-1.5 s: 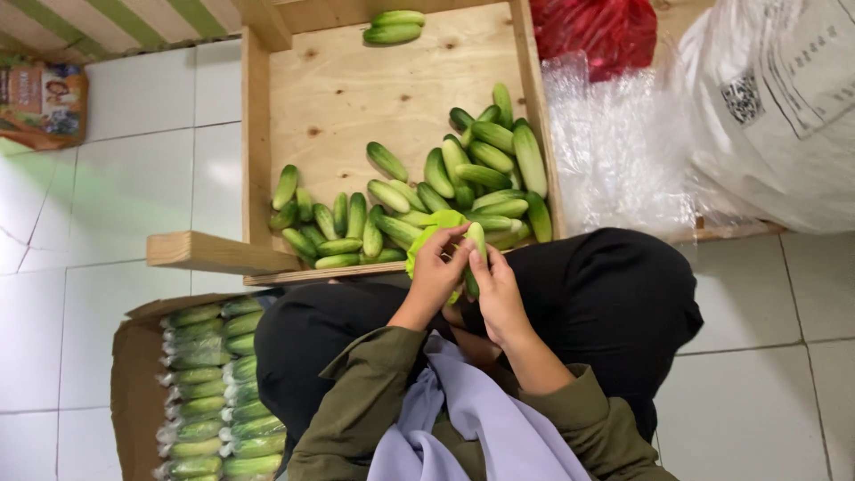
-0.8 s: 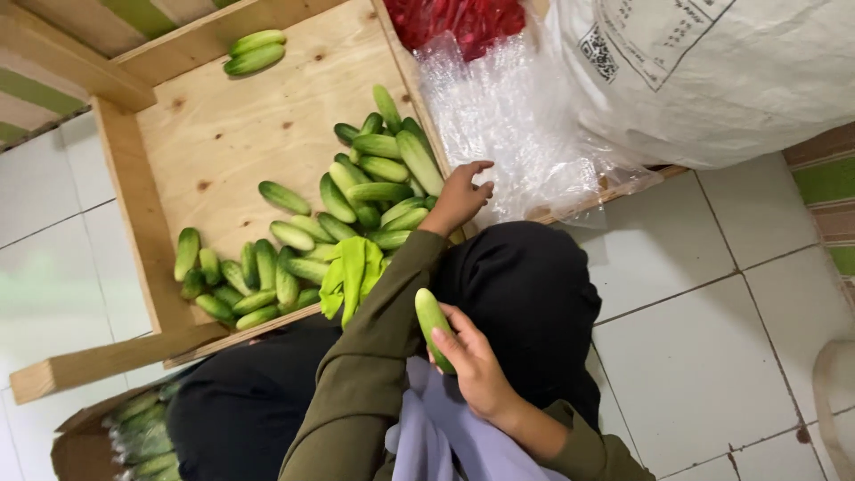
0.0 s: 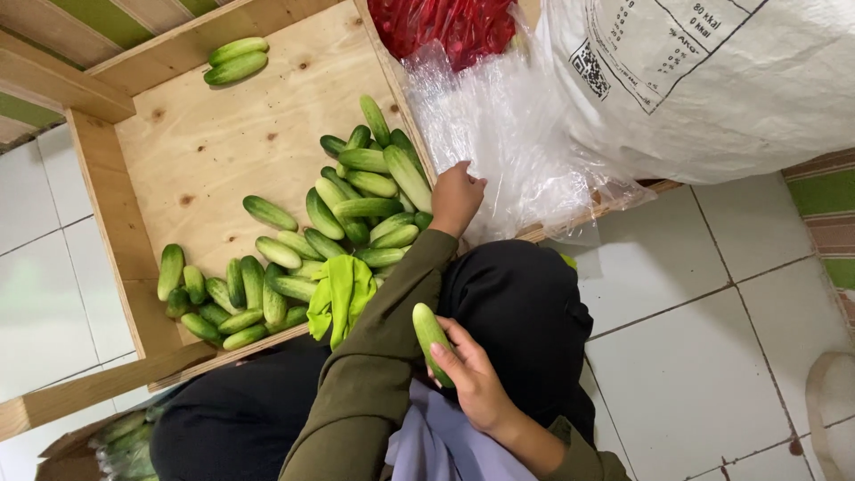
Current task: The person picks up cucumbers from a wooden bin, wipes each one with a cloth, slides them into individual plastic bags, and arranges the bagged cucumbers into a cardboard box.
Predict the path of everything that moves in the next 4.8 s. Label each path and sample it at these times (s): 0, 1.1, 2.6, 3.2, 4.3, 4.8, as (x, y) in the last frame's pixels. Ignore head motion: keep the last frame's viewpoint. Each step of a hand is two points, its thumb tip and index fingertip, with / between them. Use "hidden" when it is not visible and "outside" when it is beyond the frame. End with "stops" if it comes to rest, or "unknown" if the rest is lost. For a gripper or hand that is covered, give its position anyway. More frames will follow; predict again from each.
pale-tipped green cucumber: (432, 343) (366, 322) (259, 407) (247, 394) (246, 406) (254, 390)
clear plastic bag: (484, 180) (332, 267) (239, 352) (239, 400) (249, 432) (249, 410)
left hand: (483, 180)/(467, 161) (345, 353)/(326, 334) (221, 368)/(221, 348) (278, 394)/(245, 349) (270, 416)/(268, 386) (290, 399)/(266, 348)
right hand: (433, 345)/(420, 325) (333, 334)/(365, 300) (261, 421)/(277, 399) (224, 429)/(213, 397) (218, 420)/(227, 417) (202, 426)/(216, 416)

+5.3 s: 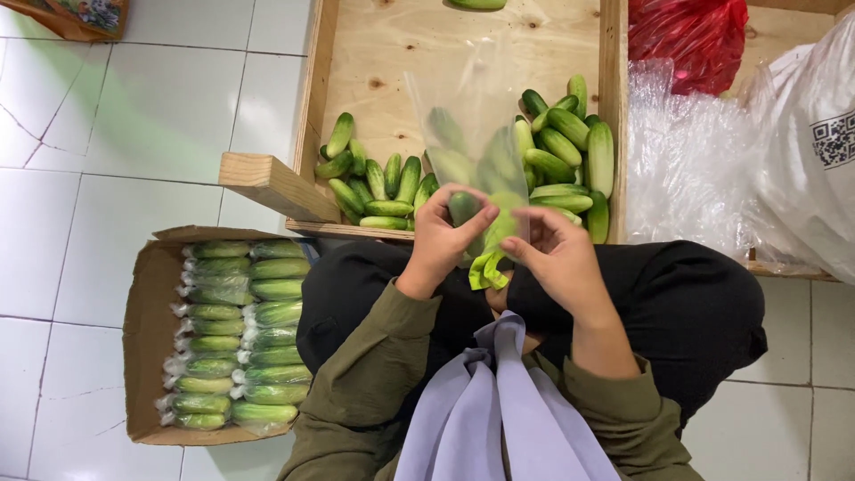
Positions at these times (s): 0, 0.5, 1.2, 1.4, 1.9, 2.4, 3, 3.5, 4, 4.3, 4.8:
pale-tipped green cucumber: (464, 214) (455, 219) (504, 254) (496, 242) (472, 223) (485, 231) (475, 230) (480, 219) (477, 225) (473, 236) (473, 260)
clear plastic bag: (470, 154) (458, 151) (555, 224) (546, 202) (471, 156) (474, 154) (454, 155) (452, 154) (447, 162) (441, 170) (476, 204)
left hand: (498, 208)/(484, 198) (481, 200)/(478, 183) (531, 277)/(536, 267) (523, 248)/(526, 247) (496, 203)/(492, 180) (477, 198)/(488, 189) (474, 193)/(479, 187) (473, 197)/(488, 181) (471, 196)/(484, 183) (466, 198)/(476, 193) (501, 220)/(498, 220)
right hand: (500, 242)/(512, 212) (517, 252)/(518, 243) (623, 178)/(626, 178) (680, 159)/(666, 145) (492, 231)/(498, 220) (504, 229)/(512, 209) (466, 253)/(477, 221) (491, 243)/(499, 221) (487, 250)/(498, 224) (490, 257)/(494, 230) (522, 228)/(524, 205)

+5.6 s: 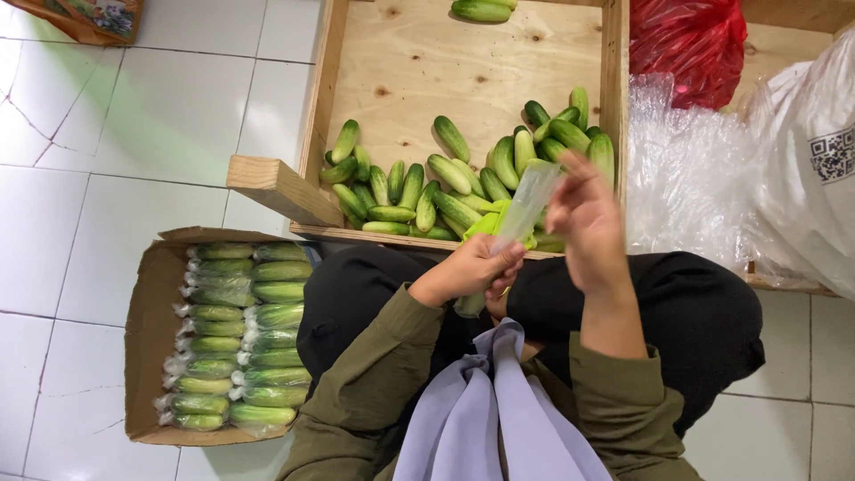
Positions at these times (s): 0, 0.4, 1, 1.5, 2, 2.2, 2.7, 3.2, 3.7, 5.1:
pale-tipped green cucumber: (477, 291) (469, 302) (469, 322) (479, 277) (501, 270) (510, 268) (532, 262) (502, 216) (496, 225) (517, 254)
clear plastic bag: (512, 234) (533, 257) (536, 282) (540, 249) (536, 243) (538, 241) (527, 253) (496, 213) (492, 219) (514, 241)
left hand: (523, 246)/(511, 277) (536, 276)/(509, 294) (539, 302)/(502, 314) (529, 263)/(529, 256) (521, 243)/(513, 236) (516, 237)/(517, 232) (498, 221)/(497, 210) (486, 196)/(481, 195) (489, 206)/(487, 203) (523, 240)/(514, 225)
right hand: (556, 213)/(559, 160) (508, 263)/(513, 255) (526, 314)/(517, 289) (580, 244)/(572, 245) (579, 254)/(570, 249) (576, 251)/(576, 236) (505, 230)/(517, 221) (483, 230)/(486, 238) (472, 246)/(481, 233) (524, 230)/(536, 218)

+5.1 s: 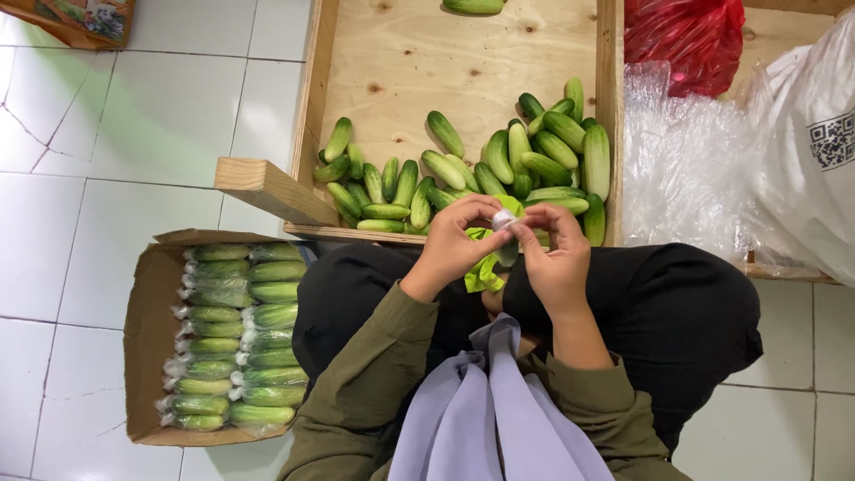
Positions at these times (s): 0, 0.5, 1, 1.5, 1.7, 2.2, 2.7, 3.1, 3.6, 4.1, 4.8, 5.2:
pale-tipped green cucumber: (508, 249) (494, 263) (489, 262) (481, 279) (489, 281) (497, 278) (503, 259) (471, 242) (314, 278) (169, 339) (215, 342) (205, 342)
clear plastic bag: (505, 235) (496, 251) (492, 253) (484, 271) (492, 275) (501, 270) (502, 247) (465, 233) (301, 276) (159, 340) (206, 342) (197, 342)
left hand: (514, 235)/(505, 219) (501, 236)/(497, 228) (497, 222)/(499, 213) (505, 231)/(505, 218) (511, 242)/(511, 226) (520, 242)/(524, 219) (498, 214)/(489, 198) (439, 201)/(416, 188) (239, 297)/(231, 294) (226, 363)/(212, 363) (221, 365)/(198, 348) (225, 364)/(201, 347)
right hand: (515, 224)/(527, 211) (506, 233)/(504, 222) (501, 233)/(507, 233) (509, 226)/(503, 218) (519, 224)/(514, 226) (532, 216)/(526, 222) (530, 210)/(503, 205) (503, 240)/(477, 233) (325, 294)/(318, 267) (169, 355)/(177, 331) (236, 341)/(222, 337) (230, 341)/(218, 335)

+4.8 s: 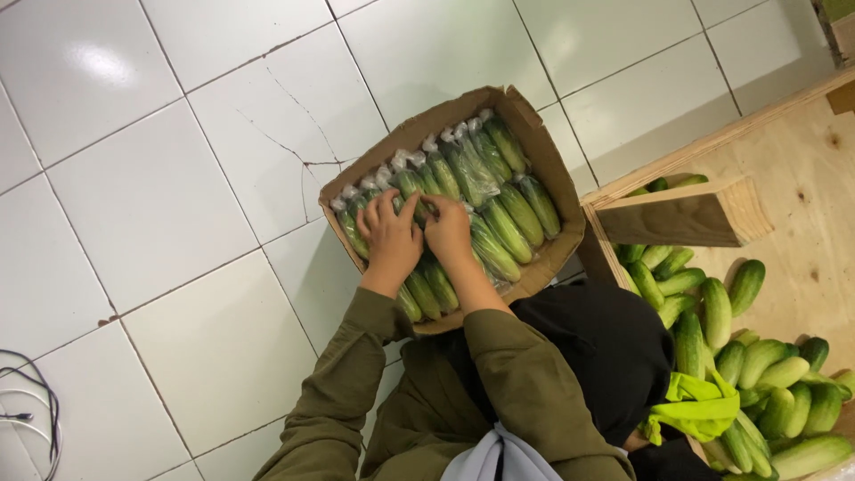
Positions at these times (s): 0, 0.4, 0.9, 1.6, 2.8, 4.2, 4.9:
lime green cloth: (695, 406) (695, 406) (695, 406) (695, 406) (701, 455) outside outside
small green cucumber: (669, 265) (669, 265) (669, 265) (669, 265) (669, 265) (821, 454) outside
left hand: (411, 226)/(415, 196) (411, 227)/(416, 197) (414, 230)/(417, 201) (718, 388)/(751, 389) (725, 468)/(734, 478) (801, 462)/(781, 419) outside
right hand: (425, 213)/(420, 198) (430, 214)/(426, 198) (435, 238)/(455, 205) (702, 398)/(713, 385) (711, 438)/(707, 425) outside outside

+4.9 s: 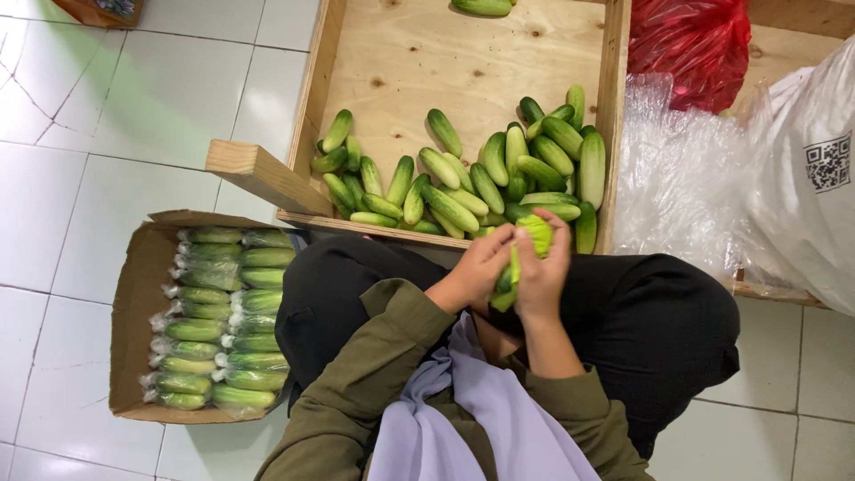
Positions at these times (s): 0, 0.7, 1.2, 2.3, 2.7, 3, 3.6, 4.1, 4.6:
lime green cloth: (525, 250) (498, 233) (536, 250) (526, 245) (481, 250) (520, 244) (498, 240) (517, 246) (482, 247)
small green cucumber: (508, 274) (485, 259) (511, 276) (508, 270) (473, 245) (506, 263) (489, 255) (503, 269) (476, 230)
left hand: (516, 241)/(525, 243) (489, 219)/(509, 208) (524, 249)/(541, 235) (514, 234)/(537, 227) (470, 214)/(482, 206) (513, 235)/(535, 227) (492, 224)/(494, 211) (507, 230)/(516, 235) (476, 199)/(481, 184)
right hand: (521, 230)/(541, 211) (495, 236)/(503, 200) (557, 226)/(543, 224) (544, 229)/(540, 217) (483, 250)/(488, 211) (523, 233)/(540, 200) (504, 236)/(514, 201) (521, 233)/(527, 210) (485, 242)/(502, 207)

